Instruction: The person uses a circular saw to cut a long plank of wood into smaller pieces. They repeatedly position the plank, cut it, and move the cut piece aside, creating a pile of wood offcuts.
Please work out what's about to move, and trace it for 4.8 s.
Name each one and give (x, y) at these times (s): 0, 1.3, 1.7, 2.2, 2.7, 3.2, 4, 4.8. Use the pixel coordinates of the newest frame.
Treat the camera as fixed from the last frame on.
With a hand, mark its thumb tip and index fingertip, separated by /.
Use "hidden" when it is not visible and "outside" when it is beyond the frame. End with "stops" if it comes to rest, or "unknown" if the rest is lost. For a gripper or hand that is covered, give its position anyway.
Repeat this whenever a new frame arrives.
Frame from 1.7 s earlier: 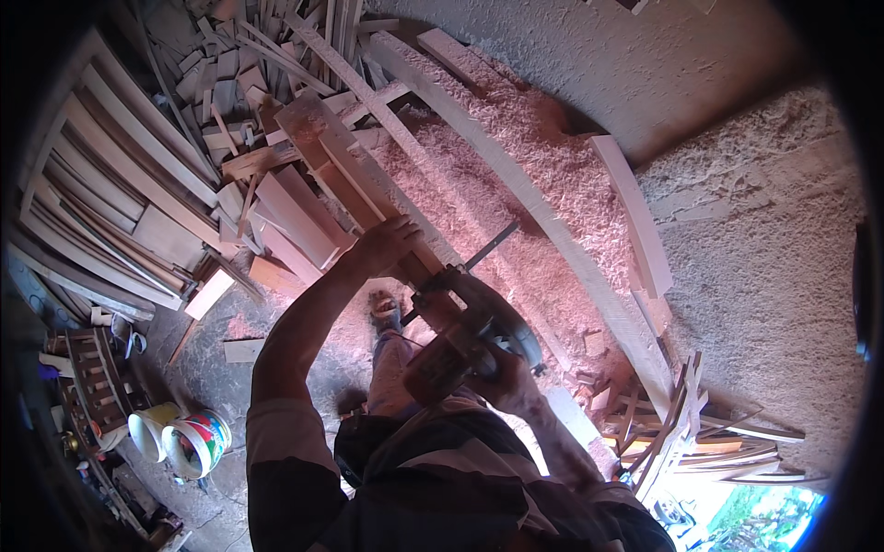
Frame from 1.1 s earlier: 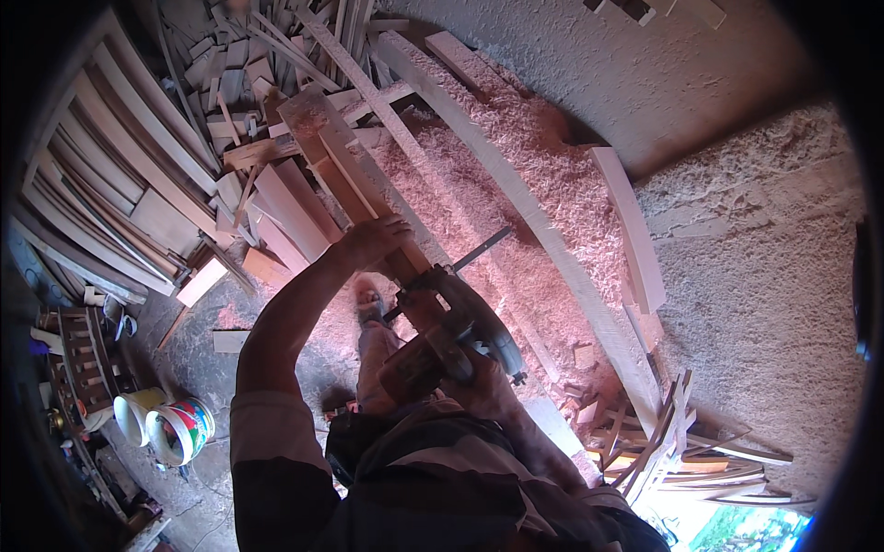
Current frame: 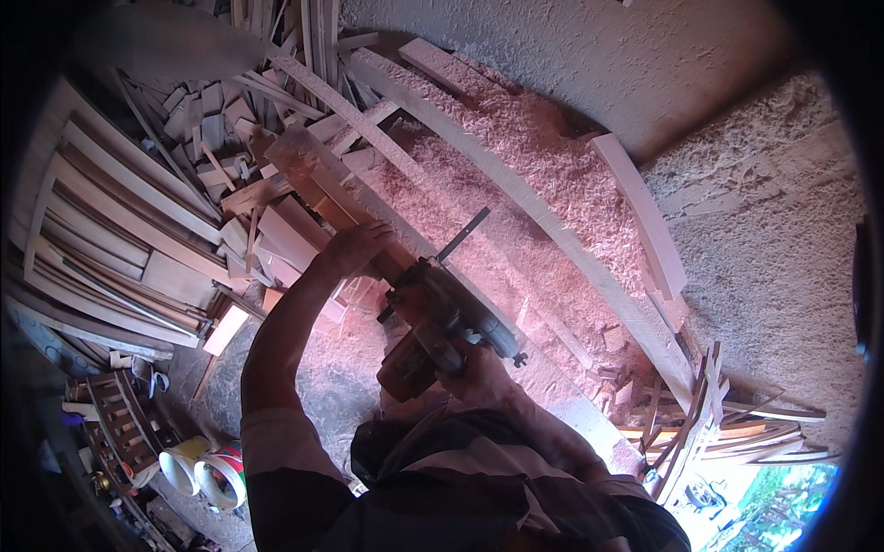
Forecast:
handheld circular saw: (439, 320) (389, 273) (370, 254) (351, 237) (341, 221) (326, 198) (316, 189) (260, 137)
short tan wooden plank: (370, 232) (363, 227) (355, 218) (347, 221) stops
left hand: (376, 274)/(394, 236) (342, 242)/(359, 200) (329, 230)/(346, 187) (281, 270)/(302, 272) (285, 270)/(304, 259) (268, 248)/(289, 235) (257, 238)/(279, 224) (208, 196)/(224, 179)
right hand: (443, 374)/(441, 341) (386, 323)/(388, 291) (365, 303)/(368, 274) (345, 278)/(352, 252) (322, 260)/(329, 236) (302, 238)/(309, 217) (288, 222)/(297, 206) (247, 173)/(248, 147)

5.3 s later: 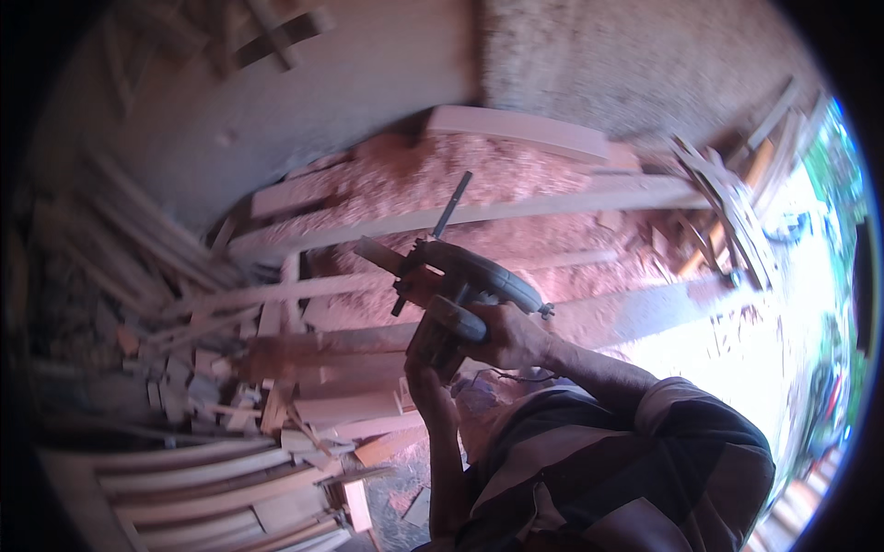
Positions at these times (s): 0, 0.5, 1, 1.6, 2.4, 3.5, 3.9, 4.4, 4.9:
handheld circular saw: (459, 290) (624, 298) (630, 303) (624, 306) (624, 302) (627, 308) (622, 303) (618, 302) (610, 306)
short tan wooden plank: (345, 359) (345, 359) (345, 359) (383, 369) (429, 334) (414, 361) (411, 353) (387, 348) (383, 347)
left hand: (427, 366)/(418, 348) (592, 354)/(567, 324) (489, 340)/(457, 321) (400, 351)/(380, 358) (461, 367)/(423, 350) (419, 346)/(387, 376) (436, 338)/(409, 361) (407, 339)/(380, 356) (396, 338)/(370, 368)
right hand: (465, 348)/(458, 324) (613, 332)/(616, 314) (606, 343)/(609, 321) (600, 343)/(603, 323) (602, 342)/(612, 315) (609, 343)/(618, 317) (608, 337)/(614, 313) (612, 339)/(616, 316) (625, 334)/(616, 314)

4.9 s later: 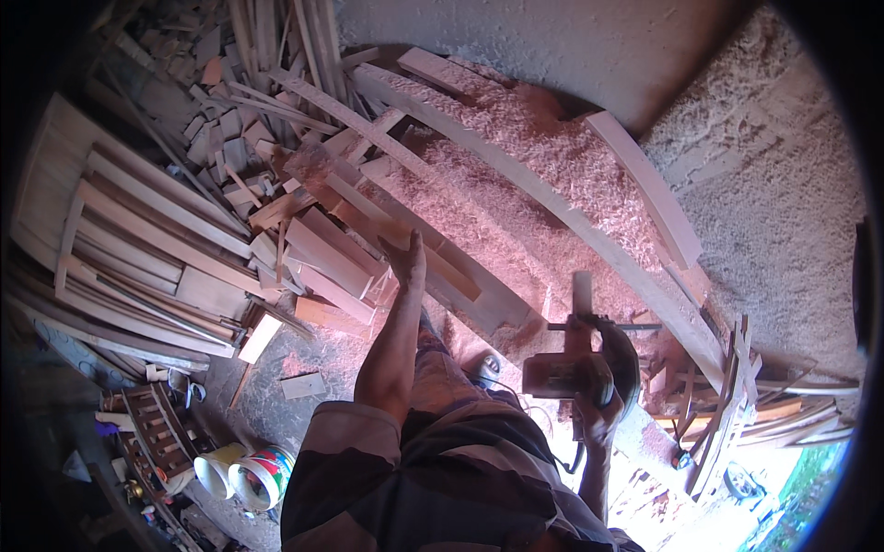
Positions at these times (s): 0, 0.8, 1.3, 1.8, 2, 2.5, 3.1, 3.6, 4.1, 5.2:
handheld circular saw: (591, 364) (494, 340) (499, 335) (489, 329) (479, 319) (456, 300) (428, 275) (405, 258) (384, 238) (343, 206)
short tan wooden plank: (401, 235) (406, 225) (406, 228) (404, 228) (401, 229) (397, 230) (401, 238) (398, 242) (391, 234) (371, 235)
left hand: (418, 232)/(376, 237) (432, 299)/(445, 246) (431, 292)/(442, 250) (422, 284)/(439, 247) (416, 276)/(433, 243) (397, 249)/(411, 227) (376, 244)/(390, 210) (366, 239)/(375, 200) (350, 228)/(360, 189) (302, 256)/(319, 246)
right hand: (581, 395)/(589, 375) (505, 387)/(503, 354) (498, 383)/(498, 355) (497, 375)/(495, 346) (489, 366)/(485, 338) (467, 347)/(463, 321) (434, 321)/(435, 294) (410, 301)/(413, 276) (384, 279)/(391, 260) (330, 239)/(339, 219)

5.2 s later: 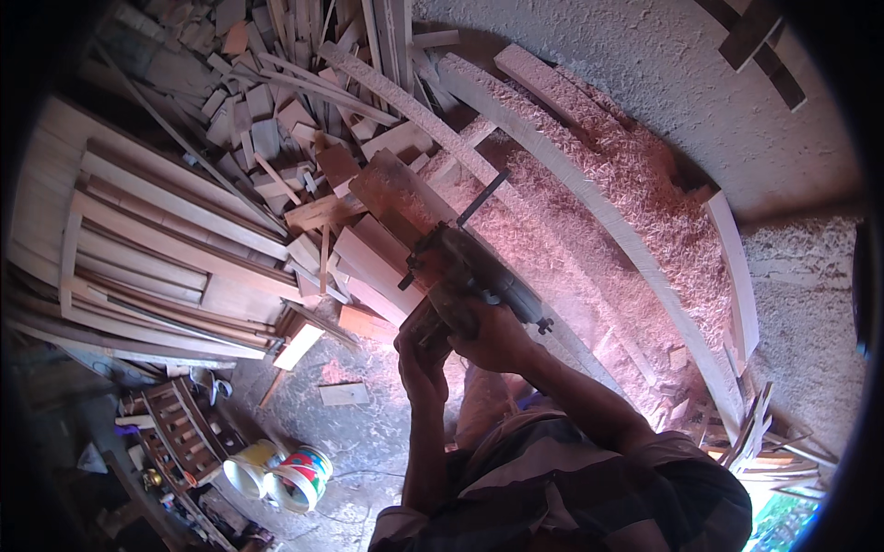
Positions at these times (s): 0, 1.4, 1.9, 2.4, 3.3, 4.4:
handheld circular saw: (456, 283) (387, 215) (478, 242) (654, 422) (652, 446) (653, 440)
short tan wooden plank: (405, 228) (405, 228) (405, 228) (405, 228) (405, 228) (400, 323)
left hand: (399, 337)/(416, 319) (324, 270)/(341, 249) (396, 307)/(404, 276) (594, 434)/(610, 391) (585, 399)/(587, 371) (423, 348)/(412, 343)
right hand: (452, 340)/(457, 308) (365, 262)/(367, 238) (470, 324)/(479, 272) (638, 445)/(651, 431) (622, 455)/(642, 442) (628, 453)/(642, 444)

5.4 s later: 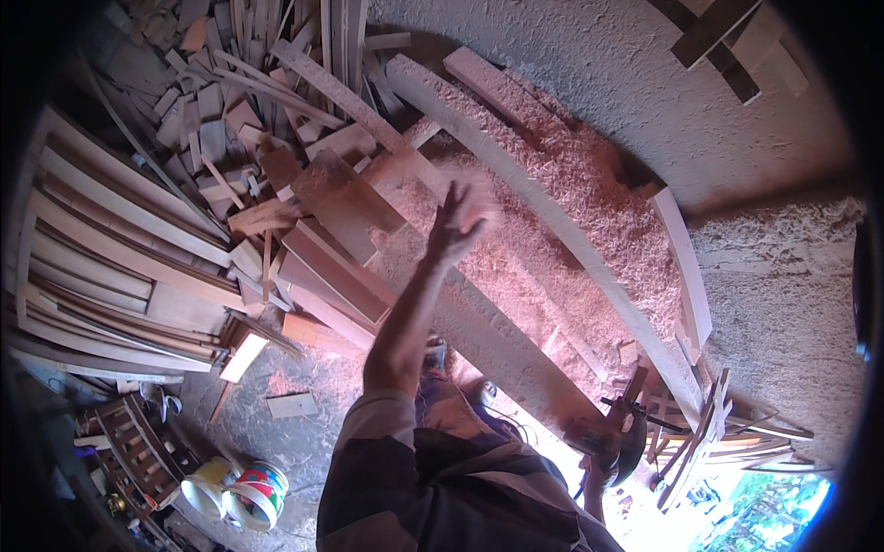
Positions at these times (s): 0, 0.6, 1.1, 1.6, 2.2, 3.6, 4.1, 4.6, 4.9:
short reddish wooden plank: (688, 265) (688, 265) (688, 265) (688, 265) (681, 269) (478, 331) (474, 330) (471, 349) (461, 322)
left hand: (466, 218)/(450, 187) (392, 236)/(362, 219) (389, 232)/(364, 220) (536, 268)/(527, 264) (675, 304)/(662, 312) (463, 371)/(437, 348) (491, 359)/(466, 336) (505, 362)/(474, 350) (475, 321)/(434, 312)
right hand: (601, 446)/(616, 433) (602, 446)/(615, 436) (594, 456)/(605, 447) (585, 452)/(601, 445) (568, 451)/(582, 440) (576, 448)/(595, 438) (582, 450)/(598, 433) stops

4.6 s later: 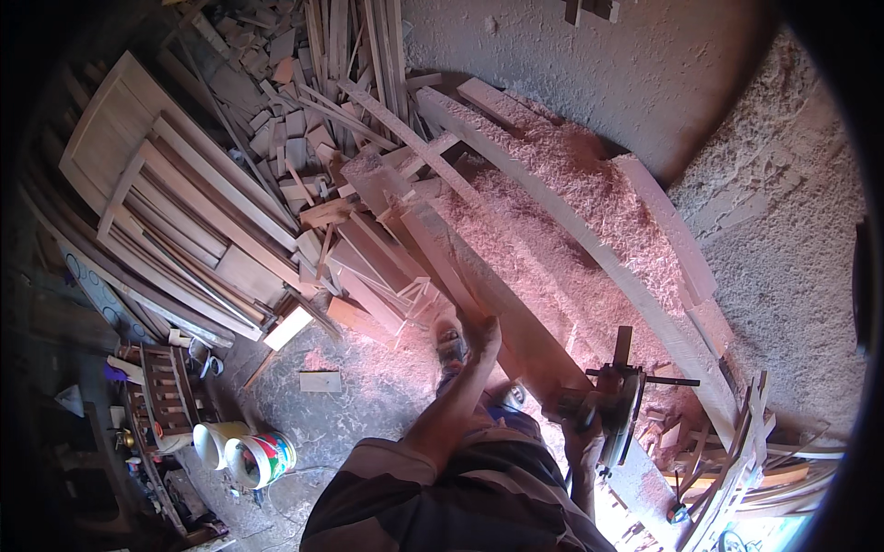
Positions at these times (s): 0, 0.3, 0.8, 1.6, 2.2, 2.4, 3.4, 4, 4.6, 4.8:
handheld circular saw: (608, 408) (607, 408) (606, 395) (501, 367) (498, 358) (498, 359) (471, 323) (454, 299) (437, 280) (432, 274)
short reddish wooden plank: (449, 283) (447, 268) (436, 253) (435, 257) (436, 250) (433, 251) (426, 243) (421, 239) (416, 235) (414, 232)
left hand: (489, 314)/(460, 298) (465, 274)/(431, 264) (454, 262)/(429, 257) (454, 309)/(471, 275) (449, 296)/(468, 268) (448, 304)/(469, 269) (428, 270)/(444, 246) (413, 260)/(433, 230) (401, 249)/(423, 218) (397, 246)/(419, 214)
right hand: (567, 422)/(588, 403) (567, 423)/(589, 405) (591, 422)/(601, 409) (499, 413)/(506, 384) (492, 401)/(499, 374) (497, 402)/(501, 375) (471, 365)/(475, 341) (453, 341)/(457, 316) (433, 316)/(439, 294) (426, 310)/(433, 288)

